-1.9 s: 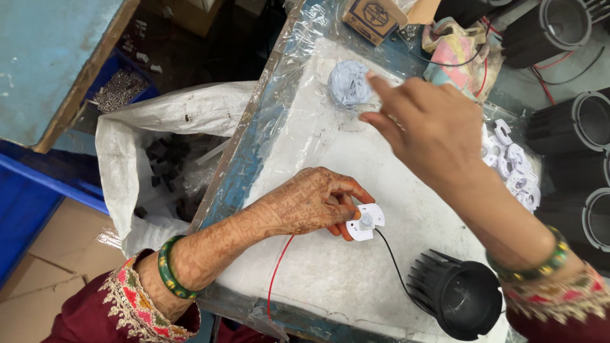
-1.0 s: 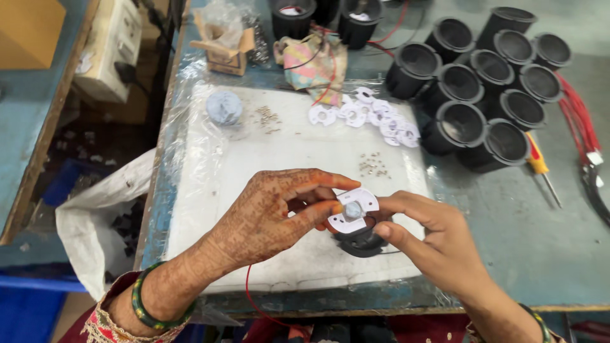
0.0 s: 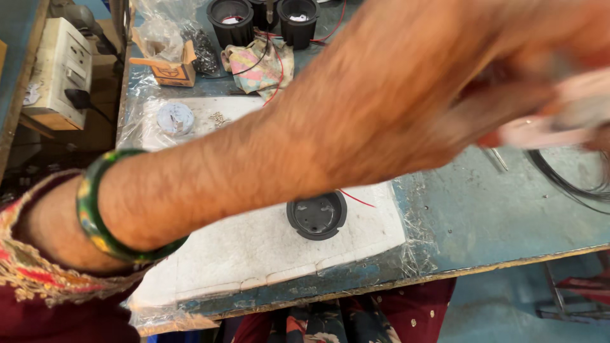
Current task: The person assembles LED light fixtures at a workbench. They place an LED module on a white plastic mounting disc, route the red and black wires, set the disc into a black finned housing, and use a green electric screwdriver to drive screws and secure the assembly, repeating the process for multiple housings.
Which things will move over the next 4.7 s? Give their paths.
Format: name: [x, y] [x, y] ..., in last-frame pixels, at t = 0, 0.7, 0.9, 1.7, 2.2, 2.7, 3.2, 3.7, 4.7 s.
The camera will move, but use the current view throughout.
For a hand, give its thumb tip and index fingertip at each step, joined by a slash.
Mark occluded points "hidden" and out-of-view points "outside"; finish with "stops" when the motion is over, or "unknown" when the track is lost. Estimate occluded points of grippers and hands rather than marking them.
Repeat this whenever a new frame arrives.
LED module on white disc with red and black wires: [567, 114] [365, 123] [308, 138] [262, 139] [256, 154] [254, 148] [252, 142] hidden hidden
black finned housing: [316, 214] [316, 214] [316, 214] [316, 214] [316, 214] [316, 214] [316, 214] [316, 214] [314, 235]
left hand: [471, 93]/[515, 83] [304, 124]/[325, 109] [279, 150]/[303, 139] [244, 144]/[240, 140] [242, 153]/[242, 151] [240, 156]/[241, 154] [231, 149]/[237, 144] [252, 156]/[253, 155] [259, 176]/[264, 172]

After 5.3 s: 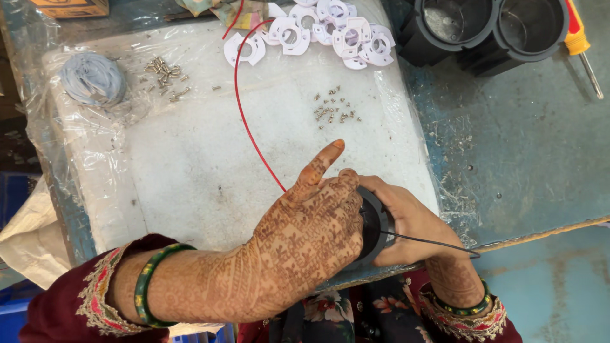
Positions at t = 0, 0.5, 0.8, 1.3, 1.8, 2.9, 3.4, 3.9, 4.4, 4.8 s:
black finned housing: [367, 227] [357, 234] [355, 240] [354, 239] [347, 239] [306, 243] [292, 249] [313, 238] [309, 236] [308, 238]
left hand: [328, 241]/[340, 219] [306, 256]/[313, 235] [298, 265]/[306, 245] [296, 268]/[302, 250] [296, 276]/[300, 255] [238, 296]/[237, 275] [212, 296]/[216, 272] [247, 277]/[247, 250] [242, 274]/[244, 245] [237, 276]/[238, 248]
right hand: [369, 258]/[350, 183] [353, 268]/[335, 193] [346, 276]/[329, 202] [344, 279]/[328, 206] [296, 276]/[329, 211] unknown

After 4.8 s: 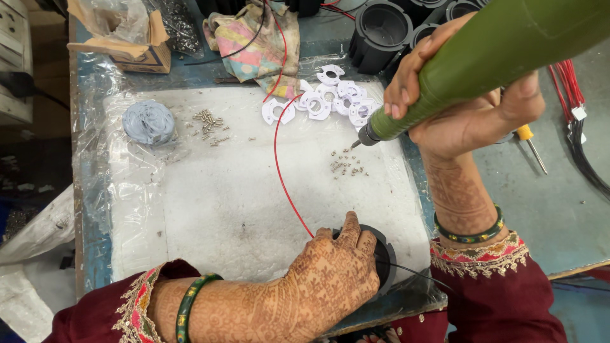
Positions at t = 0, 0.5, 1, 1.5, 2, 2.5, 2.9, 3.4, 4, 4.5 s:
black finned housing: [372, 260] [368, 276] [369, 310] [371, 304] [372, 303] [373, 301] [372, 302] [371, 323] [386, 299] [384, 277]
green electric screwdriver: [486, 57] [544, 159] outside outside outside outside outside outside [559, 188] [514, 143]
left hand: [347, 277]/[346, 255] [341, 293]/[340, 276] [337, 327]/[339, 314] [341, 327]/[342, 315] [343, 329]/[345, 316] [346, 332]/[351, 318] [344, 332]/[351, 316] outside/[345, 329] [355, 316]/[355, 299] [358, 294]/[354, 276]
right hand: [538, 82]/[427, 64] outside/[548, 144] outside outside outside outside outside outside outside/[554, 173] outside/[490, 128]

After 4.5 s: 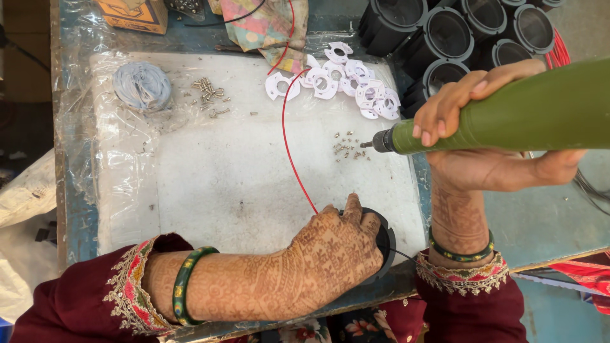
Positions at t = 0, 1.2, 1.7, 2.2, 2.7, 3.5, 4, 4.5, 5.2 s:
LED module on white disc with red and black wires: hidden hidden [405, 323] outside [415, 332] [404, 331] [387, 321] [361, 304] [350, 286]
black finned housing: [373, 244] [382, 295] [412, 325] outside [418, 335] [410, 335] [395, 326] [369, 304] [355, 287]
green electric screwdriver: [505, 116] outside outside outside outside outside outside outside [526, 323]
left hand: [347, 259]/[344, 243] [355, 321]/[362, 289] outside outside outside outside outside/[394, 342] outside/[366, 321] [331, 331]/[352, 300]
right hand: [596, 164]/[485, 102] outside outside outside outside outside outside outside [597, 324]/[553, 312]

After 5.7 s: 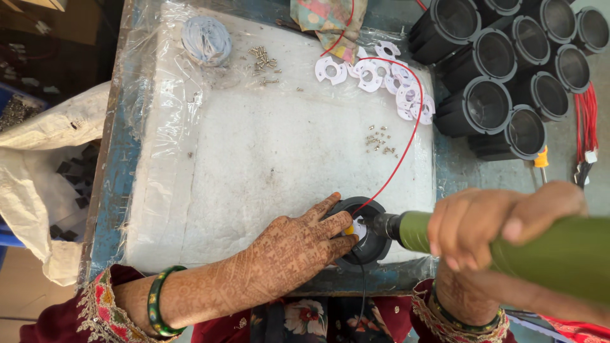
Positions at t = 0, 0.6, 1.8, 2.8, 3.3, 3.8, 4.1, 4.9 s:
LED module on white disc with red and black wires: [354, 229] [354, 228] [420, 241] [407, 224] [406, 223] [408, 219] [408, 221] [403, 232]
black finned housing: [358, 231] [361, 230] [428, 245] [416, 225] [416, 224] [418, 220] [419, 221] [413, 232]
green electric screwdriver: [500, 242] [499, 238] outside [545, 284] [537, 282] [536, 279] [529, 284] [529, 300]
left hand: [328, 260]/[351, 239] [329, 259]/[349, 241] [409, 281]/[449, 231] [395, 261]/[424, 217] [395, 257]/[422, 215] [392, 251]/[422, 210] [390, 254]/[421, 211] [381, 262]/[410, 218]
right hand: [609, 309]/[518, 234] [582, 287]/[528, 224] outside outside outside/[598, 281] [564, 317]/[600, 282] outside/[597, 286] outside/[590, 294]

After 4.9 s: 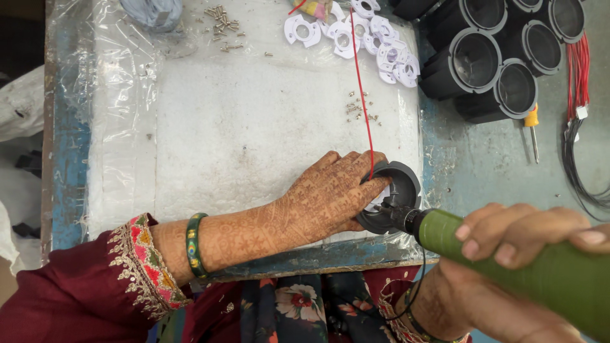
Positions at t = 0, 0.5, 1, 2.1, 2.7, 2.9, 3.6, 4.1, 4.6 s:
LED module on white disc with red and black wires: [378, 198] [387, 172] [388, 173] [378, 168] [384, 160] [390, 151] [390, 155] [383, 169] [374, 170]
black finned housing: [389, 197] [396, 175] [397, 175] [390, 168] [396, 163] [403, 155] [403, 158] [395, 173] [386, 174]
green electric screwdriver: [505, 257] [514, 217] [515, 227] [521, 163] [524, 152] [529, 141] [534, 134] [586, 110] outside
left hand: [358, 232]/[385, 183] [364, 212]/[392, 158] [364, 213]/[392, 158] [363, 209]/[397, 144] [369, 204]/[406, 125] [377, 196]/[412, 115] [378, 200]/[411, 120] [372, 217]/[406, 134] [364, 227]/[396, 138]
right hand: outside/[570, 246] [516, 253]/[579, 196] [594, 240]/[566, 223] outside/[605, 135] outside/[570, 130] outside/[575, 119] outside/[570, 115] outside outside

